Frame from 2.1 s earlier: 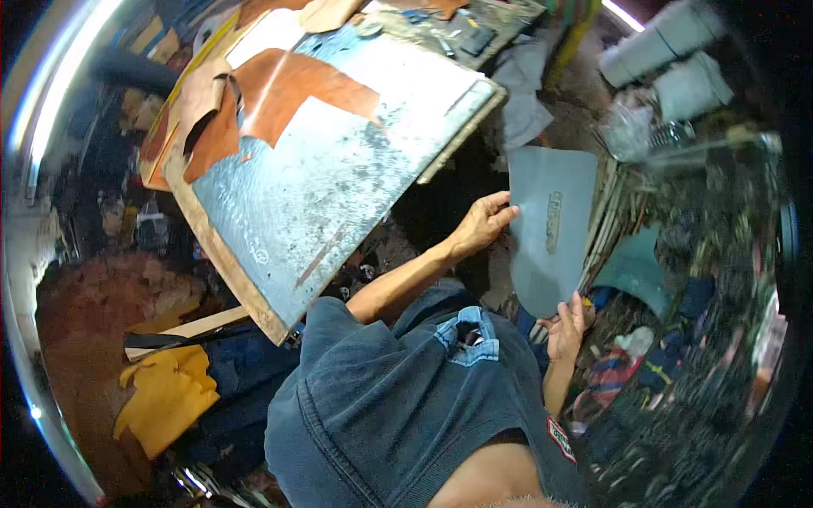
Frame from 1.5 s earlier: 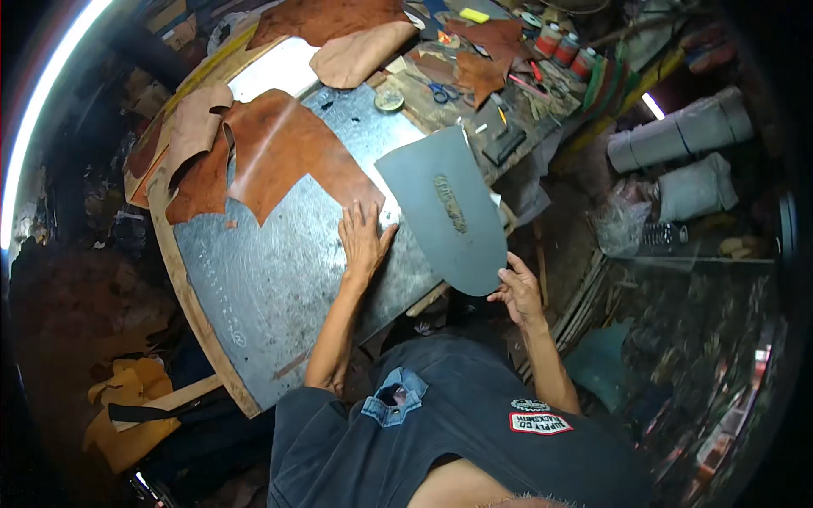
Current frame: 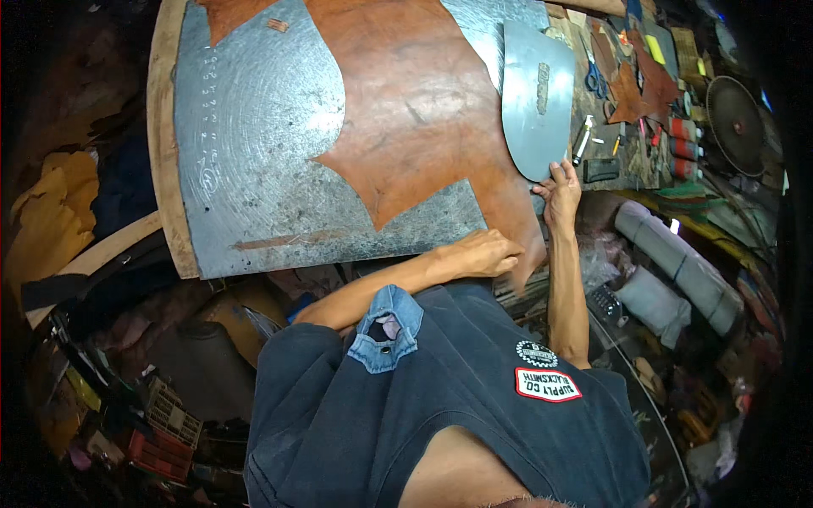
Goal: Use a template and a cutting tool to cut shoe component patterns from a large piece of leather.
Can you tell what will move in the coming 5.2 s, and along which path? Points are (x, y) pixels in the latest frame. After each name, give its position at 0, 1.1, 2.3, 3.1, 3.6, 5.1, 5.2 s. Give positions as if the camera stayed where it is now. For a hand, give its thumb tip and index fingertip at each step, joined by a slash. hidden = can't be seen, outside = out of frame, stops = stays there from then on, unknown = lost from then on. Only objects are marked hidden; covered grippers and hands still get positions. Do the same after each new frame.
orange-brown leather hide with cut edges: (413, 108) (413, 120) (411, 53) stops
reddish-brown leather scrap: (656, 83) (656, 83) (656, 83) (656, 83) (653, 78) (675, 91) (675, 91)
left hand: (510, 253)/(512, 247) (437, 140)/(428, 104) (498, 169)/(486, 125) (484, 86)/(465, 59) (471, 88)/(443, 63) (474, 93)/(449, 67) (478, 91)/(453, 65)
right hand: (554, 164)/(555, 155) (557, 167)/(560, 162) (594, 181)/(588, 190) (638, 131)/(638, 133) (622, 41)/(633, 37) (640, 38)/(643, 35) (658, 47)/(659, 43)

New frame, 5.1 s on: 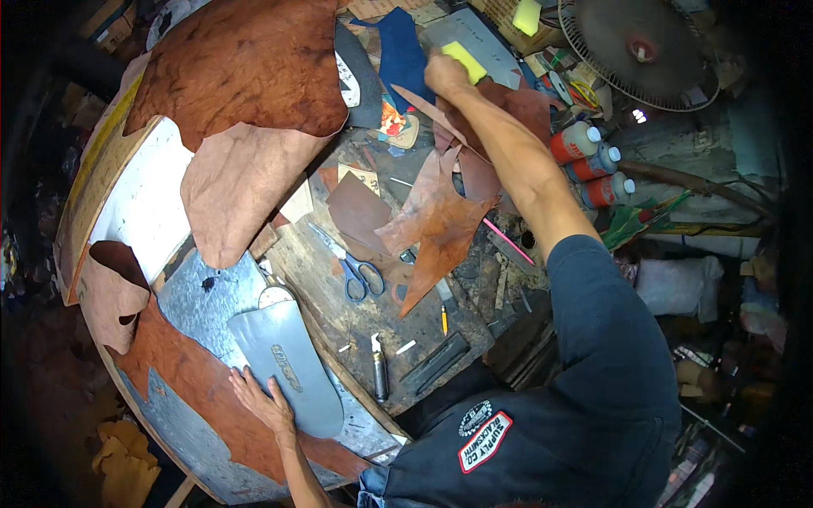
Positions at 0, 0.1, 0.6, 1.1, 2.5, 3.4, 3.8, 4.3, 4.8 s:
dark brown leather hide with pale underside: (248, 102) (248, 102) (248, 102) (248, 102) (242, 95) (141, 163) (157, 190) stops
small rounded blue-grey templates: (441, 38) (460, 43) (456, 50) (436, 48) (425, 70) stops
grey template with white label: hidden hidden hidden hidden hidden (281, 140) (281, 140) (282, 129) (286, 119)
left hand: (269, 378)/(243, 367) (271, 373)/(244, 362) (267, 372)/(243, 362) (265, 375)/(240, 366) (267, 268)/(215, 242) (93, 196)/(78, 198) (253, 160)/(234, 129) (300, 144)/(266, 123) (295, 137)/(270, 115)
right hand: (437, 66)/(440, 54) (466, 51)/(468, 39) (473, 62)/(472, 46) (450, 63)/(453, 50) (321, 98)/(326, 75) (402, 109)/(403, 99) (334, 123)/(328, 120) (308, 121)/(304, 124) (299, 114)/(297, 111)

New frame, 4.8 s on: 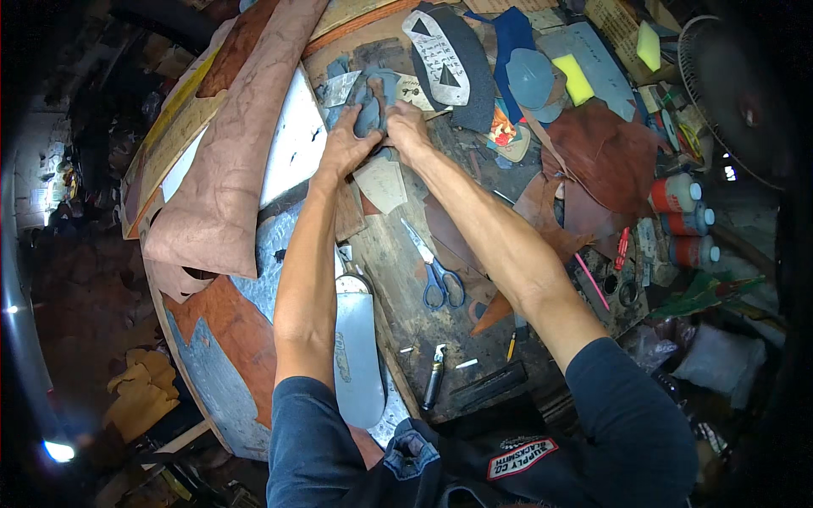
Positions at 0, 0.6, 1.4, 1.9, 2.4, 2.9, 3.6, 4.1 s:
grey template with white label: (368, 112) (395, 71) (318, 102) (330, 99) (360, 121) (360, 121) (360, 121) hidden
stack of worn grey templates: (377, 102) (421, 110) (430, 127) (425, 129) (412, 131) (439, 133) (421, 222) (376, 268)
smooth grey notched tongue template: hidden hidden hidden hidden (384, 128) (351, 138) (268, 409) (365, 439)
left hand: (377, 133)/(352, 105) (376, 112)/(382, 114) (298, 115)/(302, 100) (306, 110)/(312, 94) (367, 126)/(384, 125) (314, 135)/(319, 134) (256, 427)/(251, 407) (330, 455)/(325, 442)
right hand: (383, 110)/(381, 105) (454, 111)/(442, 105) (453, 130)/(448, 112) (445, 132)/(442, 112) (443, 127)/(444, 112) (458, 129)/(459, 115) (448, 229)/(453, 193) (373, 445)/(374, 423)

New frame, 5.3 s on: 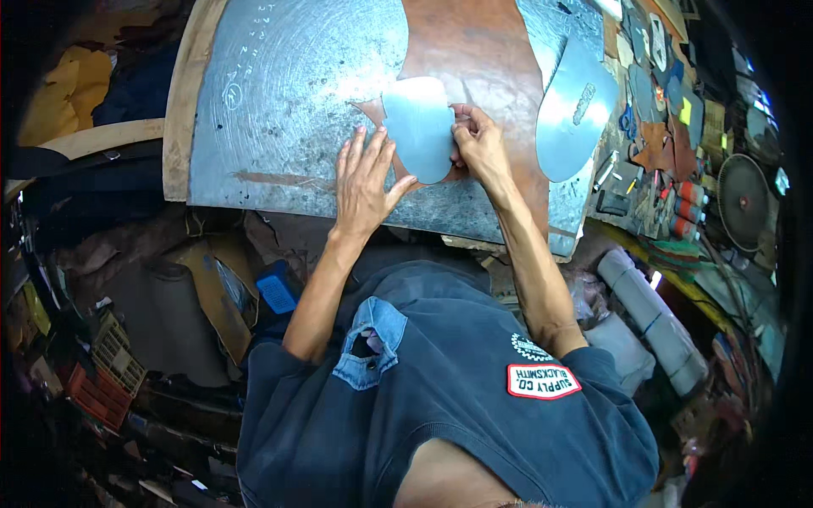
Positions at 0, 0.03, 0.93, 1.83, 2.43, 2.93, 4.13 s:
smooth grey notched tongue template: (419, 128) (421, 129) (413, 210) (420, 132) (417, 132) (422, 131) (417, 126)
left hand: (409, 180)/(390, 144) (410, 181)/(392, 144) (380, 228)/(384, 208) (408, 190)/(387, 153) (404, 187)/(381, 155) (408, 177)/(374, 145) (404, 169)/(383, 132)
right hand: (458, 129)/(452, 113) (458, 129)/(454, 114) (455, 222)/(453, 192) (455, 154)/(458, 136) (451, 180)/(455, 155) (455, 179)/(457, 155) (445, 159)/(454, 129)

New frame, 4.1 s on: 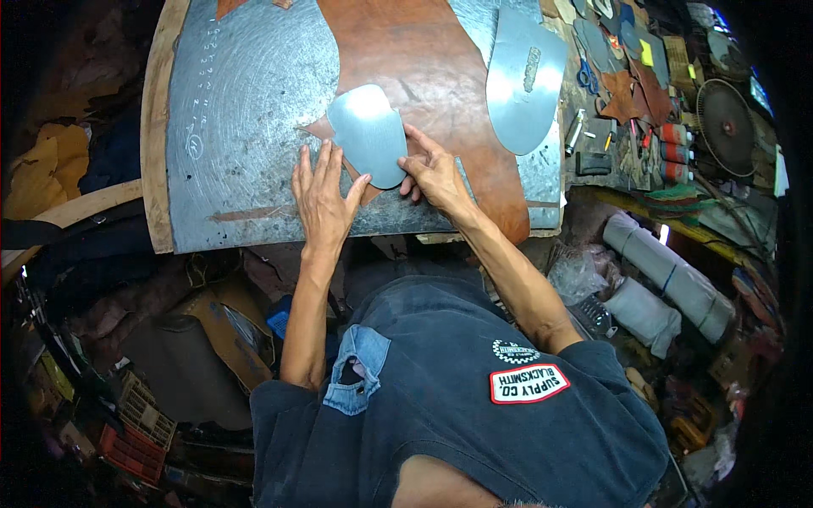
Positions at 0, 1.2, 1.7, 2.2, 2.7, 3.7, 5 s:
cutting knife with dark handle: (575, 131) (575, 131) (575, 131) (575, 131) (575, 131) hidden (357, 163)
left hand: (366, 180)/(337, 148) (345, 141)/(323, 112) (350, 141)/(329, 96) (349, 141)/(332, 99) (352, 137)/(334, 95) (341, 141)/(335, 116) (414, 115)/(384, 119)
right hand: (402, 160)/(406, 128) (416, 144)/(413, 123) (410, 174)/(417, 137) (403, 186)/(417, 146) (398, 187)/(419, 140) (396, 185)/(413, 147) (359, 168)/(368, 146)

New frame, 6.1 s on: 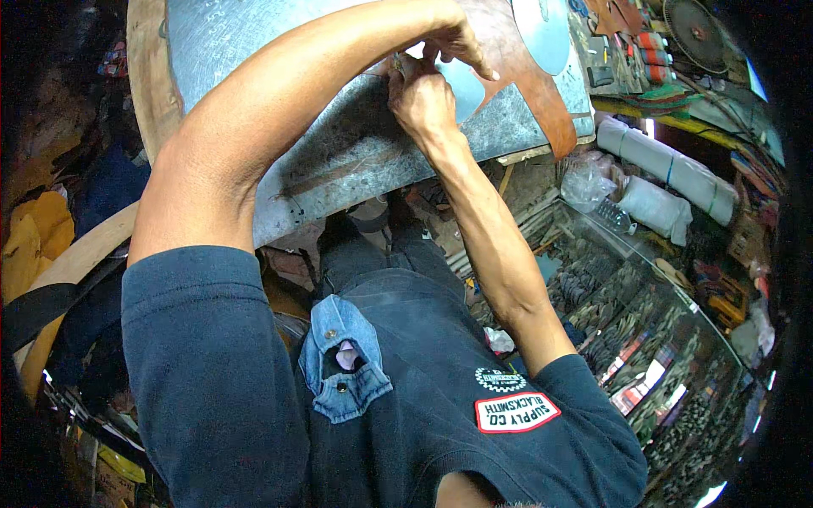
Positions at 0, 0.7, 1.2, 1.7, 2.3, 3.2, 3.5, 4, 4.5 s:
cutting knife with dark handle: (396, 66) (413, 82) (445, 114) (448, 124) (452, 113) (446, 109) (443, 107) (445, 105) (450, 115)
left hand: (474, 67)/(438, 65) (476, 74)/(440, 66) (416, 88)/(416, 87) (409, 94)/(425, 93) (417, 99)/(414, 85) (410, 96)/(406, 83) stops
right hand: (393, 70)/(395, 64) (417, 94)/(416, 83) (444, 118)/(441, 105) (452, 131)/(448, 115) (466, 115)/(455, 102) (457, 101)/(439, 97) (458, 100)/(438, 95) (456, 96)/(438, 92) (452, 122)/(446, 111)

